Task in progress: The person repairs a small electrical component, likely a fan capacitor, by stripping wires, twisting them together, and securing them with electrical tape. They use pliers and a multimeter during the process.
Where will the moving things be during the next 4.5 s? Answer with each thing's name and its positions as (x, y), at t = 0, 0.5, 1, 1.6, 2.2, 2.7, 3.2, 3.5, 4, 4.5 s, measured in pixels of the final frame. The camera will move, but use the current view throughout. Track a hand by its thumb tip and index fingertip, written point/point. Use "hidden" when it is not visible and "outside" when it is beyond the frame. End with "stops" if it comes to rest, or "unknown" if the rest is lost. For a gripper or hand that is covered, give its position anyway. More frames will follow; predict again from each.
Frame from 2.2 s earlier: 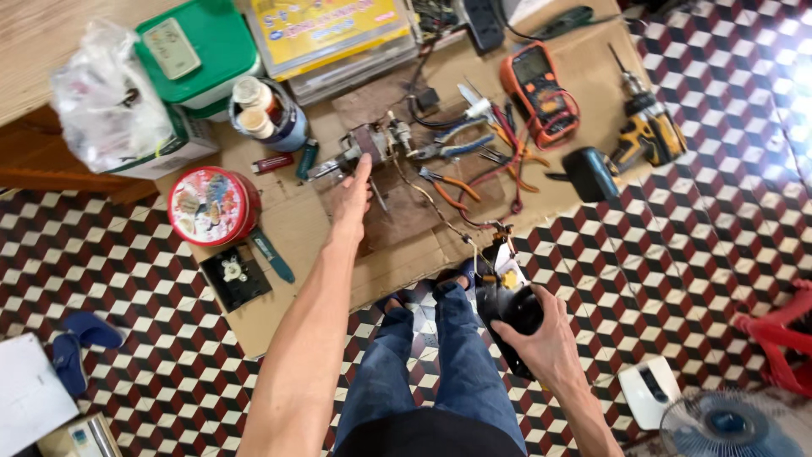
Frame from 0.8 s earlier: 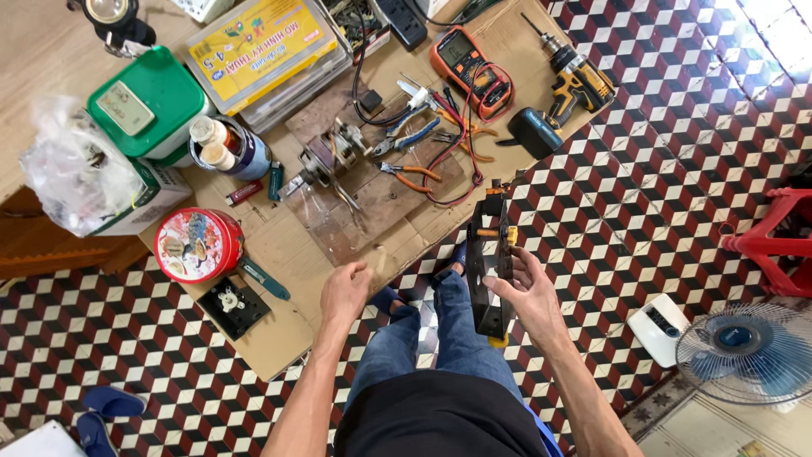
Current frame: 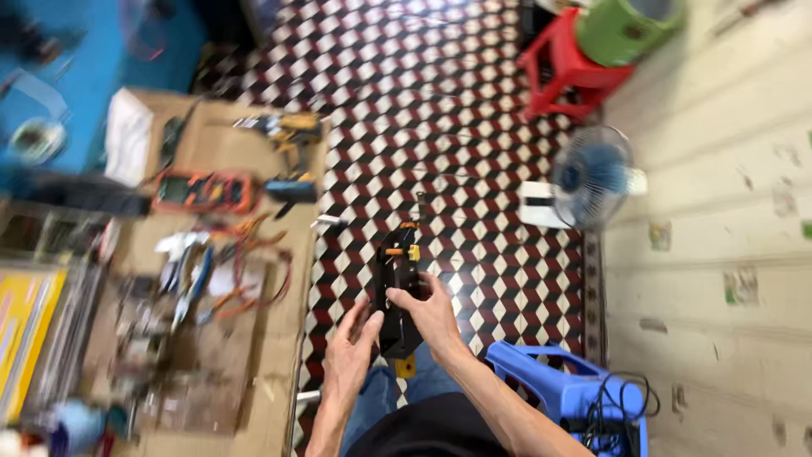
black plastic fan housing with yellow knobs: (400, 294) (604, 282) (758, 417) outside outside outside hidden hidden hidden hidden
left hand: (377, 317)/(365, 296) (568, 301)/(548, 276) (730, 440)/(679, 392) outside outside/(755, 432) (734, 366)/(764, 396) (504, 433)/(500, 401) outside/(377, 438) outside/(259, 453) (191, 432)/(185, 428)
right hand: (393, 291)/(407, 273) (588, 276)/(573, 261) outside/(719, 443) outside outside outside (639, 455)/(575, 433) outside/(500, 445) (377, 353)/(360, 358) (303, 294)/(303, 306)

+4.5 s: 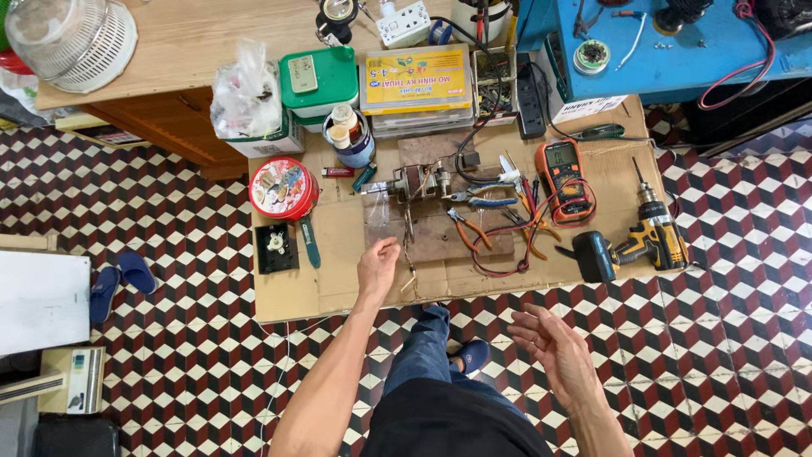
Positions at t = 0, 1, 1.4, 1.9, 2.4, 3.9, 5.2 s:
white tissue: hidden hidden hidden hidden hidden (353, 234) (414, 211)
translucent white plastic bag: (246, 98) (246, 98) (246, 98) (246, 98) (213, 95) (231, 96) (231, 96)
left hand: (396, 248)/(393, 241) (377, 216)/(372, 218) (398, 201)/(395, 203) (239, 108)/(192, 82) (144, 56)/(149, 61) (349, 231)/(361, 235) (414, 230)/(414, 232)
right hand: (550, 312)/(527, 309) (464, 207)/(457, 218) (395, 189)/(410, 203) (376, 191)/(383, 183) (214, 85)/(201, 78) (362, 224)/(360, 228) (422, 204)/(424, 202)

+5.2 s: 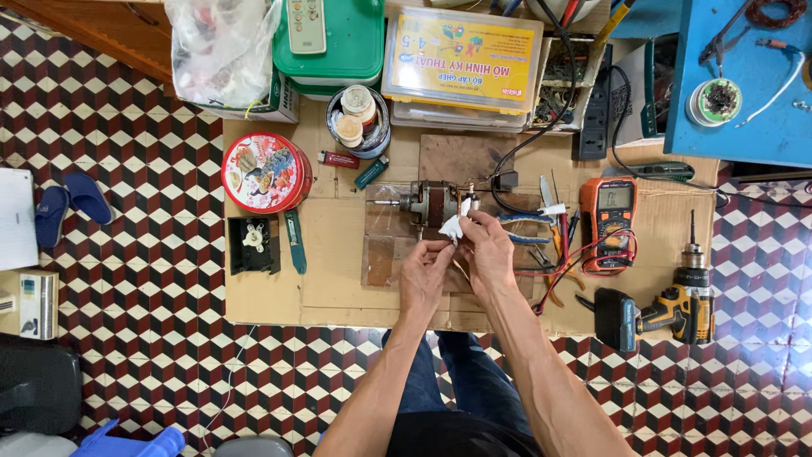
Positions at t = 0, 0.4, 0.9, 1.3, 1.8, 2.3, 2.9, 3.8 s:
white tissue: (454, 225) (451, 228) (458, 229) (452, 239) (462, 270) hidden hidden (555, 411)
left hand: (450, 250)/(449, 248) (439, 213)/(435, 212) (452, 197)/(441, 224) (463, 203)/(458, 212) (461, 199)/(460, 215) stops
right hand: (467, 222)/(467, 213) (456, 218)/(456, 227) (465, 216)/(453, 224) (455, 222)/(452, 237) (463, 253)/(474, 258) (505, 313)/(517, 317) (549, 371)/(538, 354) (561, 396)/(549, 390)

